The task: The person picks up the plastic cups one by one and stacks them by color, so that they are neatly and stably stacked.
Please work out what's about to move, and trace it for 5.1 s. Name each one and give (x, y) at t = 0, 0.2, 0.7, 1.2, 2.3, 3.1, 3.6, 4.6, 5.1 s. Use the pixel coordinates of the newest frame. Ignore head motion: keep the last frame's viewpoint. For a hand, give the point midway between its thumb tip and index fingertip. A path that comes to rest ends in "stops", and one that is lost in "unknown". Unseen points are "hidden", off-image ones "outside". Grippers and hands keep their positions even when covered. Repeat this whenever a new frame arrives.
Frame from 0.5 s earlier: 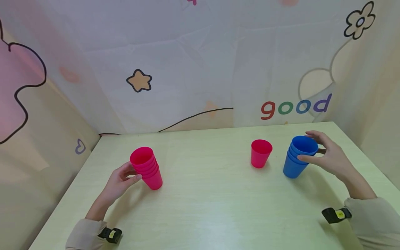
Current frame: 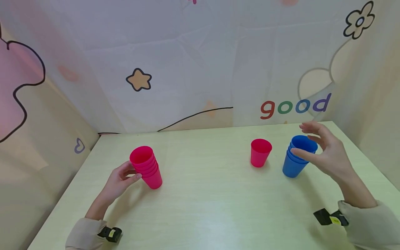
pink plastic cup: (260, 153) (260, 153) (260, 153) (260, 152) (256, 153) (238, 148) (223, 140) (188, 129) (175, 128)
right hand: (292, 135) (282, 140) (264, 150) (260, 148) (256, 145) (238, 140) (223, 133) (191, 122) (178, 122)

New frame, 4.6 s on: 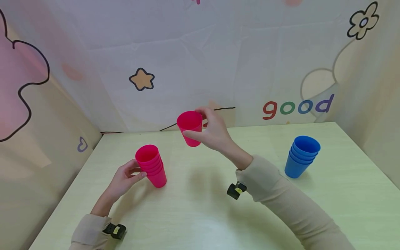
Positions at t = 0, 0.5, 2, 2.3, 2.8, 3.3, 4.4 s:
pink plastic cup: (191, 128) (178, 127) (143, 136) (141, 140) (143, 149) (146, 153) (147, 155)
left hand: (153, 164) (153, 163) (153, 164) (152, 164) (152, 164) (151, 162) (144, 149)
right hand: (193, 122) (181, 121) (148, 129) (146, 133) (148, 142) (150, 147) (152, 149)

